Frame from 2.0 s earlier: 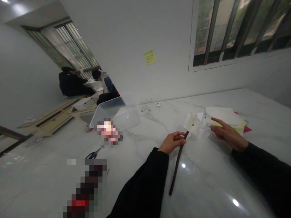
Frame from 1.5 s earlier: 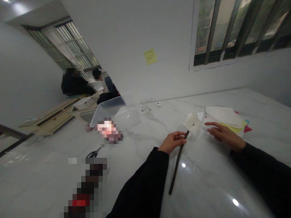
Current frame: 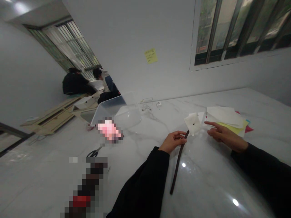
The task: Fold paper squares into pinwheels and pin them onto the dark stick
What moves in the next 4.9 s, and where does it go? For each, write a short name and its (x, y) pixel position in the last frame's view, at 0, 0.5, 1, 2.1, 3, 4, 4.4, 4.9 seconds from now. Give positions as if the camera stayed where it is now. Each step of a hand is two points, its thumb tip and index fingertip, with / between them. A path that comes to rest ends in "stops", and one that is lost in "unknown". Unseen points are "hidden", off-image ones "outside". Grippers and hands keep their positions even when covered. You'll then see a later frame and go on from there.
cream paper square with pinhole: (193, 124) (193, 124) (194, 124) (193, 123) (193, 123) (194, 124) (194, 123) (189, 117)
small push pin: (194, 124) (194, 124) (194, 124) (193, 123) (193, 123) (194, 124) (194, 123) (190, 118)
left hand: (188, 142)/(187, 135) (188, 142)/(187, 135) (188, 142)/(187, 135) (188, 141)/(187, 134) (188, 141)/(187, 134) (188, 141)/(187, 135) (188, 141)/(187, 134) (185, 136)/(184, 131)
right hand: (208, 131)/(204, 124) (209, 128)/(214, 117) (208, 161)/(211, 169) (205, 152)/(197, 151) (206, 134)/(203, 134) (210, 154)/(208, 158) (210, 127)/(210, 119) (201, 154)/(197, 157)

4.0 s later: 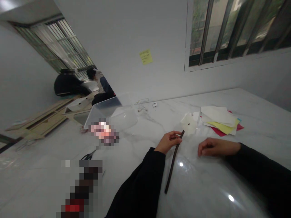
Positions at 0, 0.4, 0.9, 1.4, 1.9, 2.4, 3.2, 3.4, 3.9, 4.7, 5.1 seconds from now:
long dark stick: (173, 162) (174, 162) (173, 158) (194, 170) (197, 179) (202, 179) (190, 178) (188, 178) (192, 177) (207, 160) (207, 160)
cream paper square with pinhole: (189, 124) (189, 124) (184, 118) (184, 120) (178, 130) (179, 133) (184, 136) (184, 136) (186, 130) (184, 134) (184, 135)
small push pin: (189, 124) (189, 123) (185, 118) (184, 120) (178, 130) (179, 132) (183, 135) (183, 135) (187, 129) (184, 134) (184, 136)
left hand: (183, 141)/(182, 135) (183, 141)/(182, 135) (181, 136)/(180, 131) (186, 138)/(185, 135) (177, 132)/(177, 128) (180, 134)/(179, 129) (184, 136)/(184, 132) (185, 136)/(184, 132) (182, 133)/(181, 129) (183, 134)/(183, 131) (186, 138)/(183, 133)
right hand: (204, 153)/(202, 157) (204, 127)/(205, 119) (195, 154)/(193, 157) (189, 155)/(189, 163) (192, 171)/(193, 177) (190, 152)/(184, 150) (192, 138)/(195, 141) (192, 137)/(195, 140) (195, 133)/(197, 137) (195, 134)/(197, 138) (194, 136)/(195, 138)

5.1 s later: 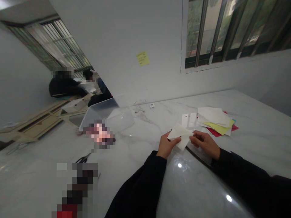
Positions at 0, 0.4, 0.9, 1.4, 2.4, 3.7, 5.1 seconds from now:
cream paper square with pinhole: (180, 136) (181, 138) (181, 138) (183, 141) (162, 127) (167, 126) (128, 124)
small push pin: (180, 137) hidden hidden hidden (187, 120) hidden hidden
left hand: (182, 139)/(180, 134) (183, 140)/(181, 137) (185, 142)/(183, 136) (187, 144)/(186, 139) (158, 130)/(157, 127) (161, 128)/(155, 126) (129, 127)/(126, 116)
right hand: (190, 137)/(192, 139) (193, 138)/(193, 134) (188, 144)/(186, 141) (189, 144)/(189, 145) (188, 121)/(187, 123) (176, 123)/(176, 122) (176, 130)/(170, 122)

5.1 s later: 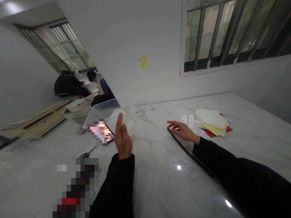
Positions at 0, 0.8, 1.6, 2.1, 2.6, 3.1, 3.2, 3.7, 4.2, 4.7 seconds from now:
long dark stick: (188, 154) (188, 154) (189, 149) (178, 152) (179, 156) stops
cream paper square with pinhole: (129, 122) (124, 146) stops
creased cream paper square: (209, 117) (209, 117) (209, 117) (204, 114) (205, 112) (202, 110) (207, 114) (200, 124) (207, 117) (206, 117)
left hand: (129, 125)/(127, 116) (140, 150)/(137, 142) (179, 138)/(178, 135) (177, 134)/(179, 130) (174, 132)/(175, 132) (176, 125)/(171, 120) (178, 122)/(175, 119) (188, 127)/(185, 126) (192, 131)/(185, 119) (195, 131)/(193, 128)
right hand: (173, 130)/(167, 122) (204, 111)/(202, 108) (205, 119)/(205, 118) (198, 121)/(200, 116) (203, 115)/(201, 114) (199, 115)/(196, 114) (201, 119)/(198, 119) (194, 128)/(196, 130) (198, 122)/(194, 123) (195, 128)/(191, 126)

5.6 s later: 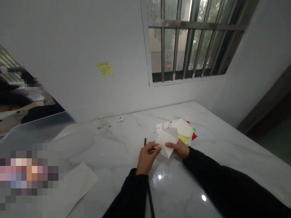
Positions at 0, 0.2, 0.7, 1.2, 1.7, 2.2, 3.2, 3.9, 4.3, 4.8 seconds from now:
creased cream paper square: (166, 141) (165, 145) (161, 144) (162, 149) (164, 150) (165, 145) (162, 152) stops
left hand: (162, 148)/(161, 148) (159, 147)/(156, 141) (158, 151)/(150, 138) (161, 152)/(155, 140) (161, 151)/(156, 142) (156, 147)/(155, 143) (159, 150)/(159, 148) (155, 146)/(161, 150) (160, 151)/(162, 151) (161, 152)/(162, 150)
right hand: (166, 144)/(164, 139) (165, 147)/(164, 141) (176, 134)/(166, 139) (166, 147)/(163, 146) (165, 151)/(163, 148) (166, 146)/(166, 146) (163, 155)/(163, 155) (164, 152)/(167, 155) (164, 152)/(165, 154) (164, 152)/(164, 153)

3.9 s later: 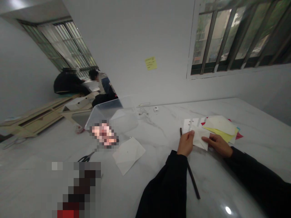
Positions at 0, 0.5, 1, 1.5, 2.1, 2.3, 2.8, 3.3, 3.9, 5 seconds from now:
creased cream paper square: (201, 138) (200, 138) (200, 138) (201, 138) (200, 138) (199, 137) (199, 138) (177, 126) stops
left hand: (194, 131)/(198, 136) (198, 137)/(199, 138) (199, 138)/(199, 137) (197, 135)/(199, 133) (199, 138)/(198, 136) (199, 138)/(198, 136) (199, 139)/(198, 137) (178, 126)/(177, 126) stops
right hand: (203, 138)/(203, 143) (202, 138)/(201, 142) (202, 138)/(200, 141) (202, 138)/(201, 141) (202, 138)/(200, 141) (202, 138)/(201, 142) (202, 139)/(200, 140) (195, 129)/(194, 127) (191, 124)/(190, 125) (190, 124)/(190, 124)

